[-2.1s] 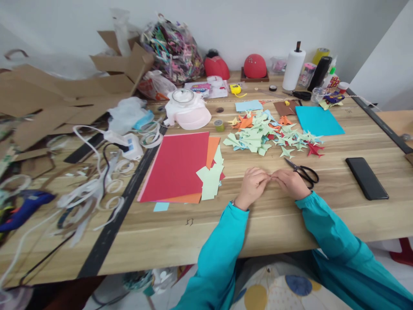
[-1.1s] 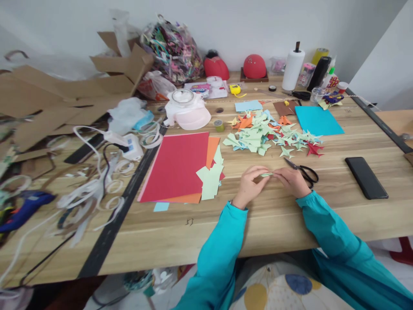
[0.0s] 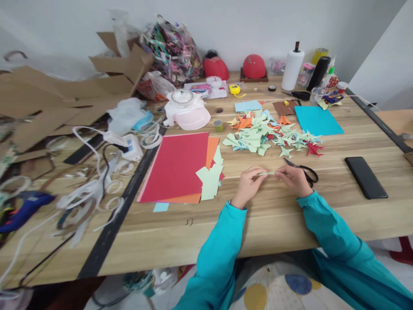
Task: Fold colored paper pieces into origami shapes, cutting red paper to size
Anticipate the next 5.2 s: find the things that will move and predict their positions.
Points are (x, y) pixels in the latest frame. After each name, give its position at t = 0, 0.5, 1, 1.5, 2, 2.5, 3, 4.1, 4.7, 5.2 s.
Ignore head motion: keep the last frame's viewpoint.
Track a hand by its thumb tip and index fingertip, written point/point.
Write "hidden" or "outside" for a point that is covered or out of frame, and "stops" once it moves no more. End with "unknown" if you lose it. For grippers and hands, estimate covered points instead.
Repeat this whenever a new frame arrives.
light green origami paper: (268, 173) (268, 175) (269, 176) (271, 180) (271, 183) (271, 181) (271, 179) (271, 176) (271, 177) (268, 177)
left hand: (268, 174)/(269, 175) (269, 175)/(270, 176) (271, 177)/(270, 174) (273, 179)/(272, 180) (274, 181)/(270, 184) (272, 178)/(270, 179) (270, 177)/(268, 177) (272, 177)/(272, 178) stops

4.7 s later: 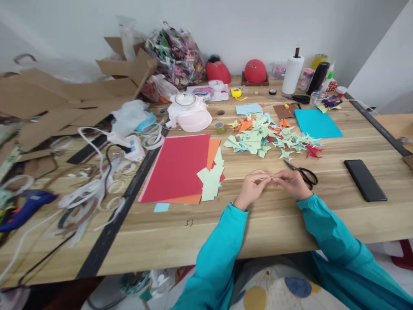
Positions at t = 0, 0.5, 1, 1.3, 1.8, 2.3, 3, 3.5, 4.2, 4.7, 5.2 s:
light green origami paper: (271, 178) (268, 178) (268, 178) (268, 175) (268, 178) (266, 179) (269, 177) (267, 177) stops
left hand: (272, 178)/(273, 181) (272, 179)/(273, 179) (271, 178)/(272, 178) (268, 176)/(270, 174) (271, 179)/(272, 179) (271, 180)/(274, 179) (269, 178)/(272, 178) (267, 177)/(270, 177) (263, 173)/(265, 172) (267, 173)/(266, 172) (265, 170)/(265, 171)
right hand: (272, 180)/(269, 180) (272, 179)/(268, 180) (272, 179)/(268, 179) (274, 175)/(271, 175) (272, 178)/(269, 179) (273, 178)/(271, 179) (272, 178)/(269, 178) (275, 179)/(267, 178) (278, 173)/(276, 175) (268, 182)/(267, 184) (269, 182)/(266, 180)

